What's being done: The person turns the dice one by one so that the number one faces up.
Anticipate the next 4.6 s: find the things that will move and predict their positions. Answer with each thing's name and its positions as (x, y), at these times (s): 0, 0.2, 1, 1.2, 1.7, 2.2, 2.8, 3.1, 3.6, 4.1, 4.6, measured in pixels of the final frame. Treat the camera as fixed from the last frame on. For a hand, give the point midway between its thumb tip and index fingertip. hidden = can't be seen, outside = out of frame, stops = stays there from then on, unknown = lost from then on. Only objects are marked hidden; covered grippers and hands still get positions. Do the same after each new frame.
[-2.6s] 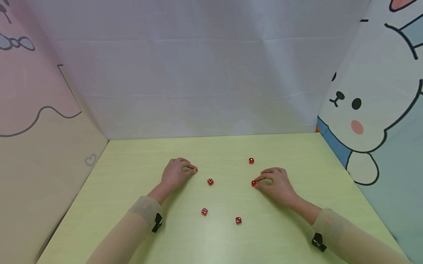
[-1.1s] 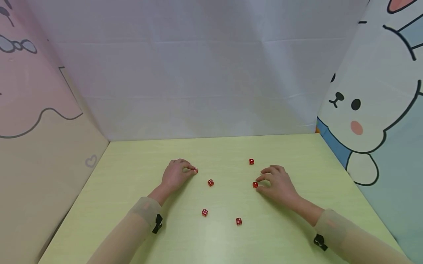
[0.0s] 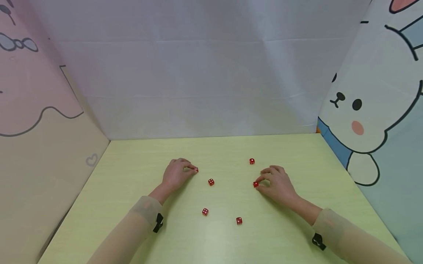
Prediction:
small red die: (256, 185) (256, 185) (265, 168) (266, 165) (262, 159) (260, 160) stops
right hand: (256, 186) (257, 186) (265, 170) (265, 167) (263, 161) (260, 160) (259, 162) (259, 161) (264, 161) (261, 169) (249, 189)

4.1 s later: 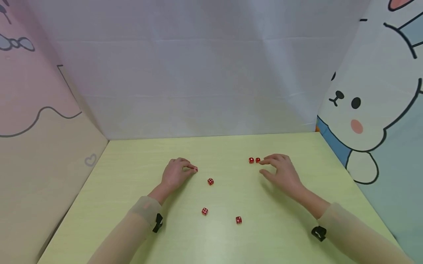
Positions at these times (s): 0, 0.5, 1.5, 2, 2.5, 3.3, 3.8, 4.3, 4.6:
small red die: (239, 219) (239, 219) (239, 220) (240, 215) (252, 186) stops
right hand: (260, 168) (248, 189) (238, 221) (240, 216) (251, 188) (252, 186) stops

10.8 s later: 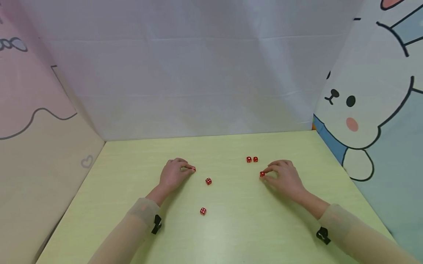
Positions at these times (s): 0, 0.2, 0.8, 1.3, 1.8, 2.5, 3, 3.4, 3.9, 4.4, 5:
small red die: (262, 174) (263, 172) (265, 160) (263, 159) stops
right hand: (263, 176) (264, 173) (266, 162) (263, 160) (262, 159) (265, 158) (268, 162) (265, 167) (258, 174) (242, 180) (219, 184)

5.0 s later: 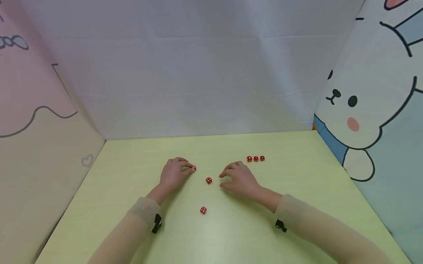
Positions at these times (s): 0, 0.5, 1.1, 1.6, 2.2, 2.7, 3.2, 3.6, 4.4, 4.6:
small red die: (209, 180) (209, 180) (209, 179) (215, 179) (239, 178) (253, 179) stops
right hand: (219, 182) (210, 183) (209, 182) (214, 181) (238, 181) (253, 183) stops

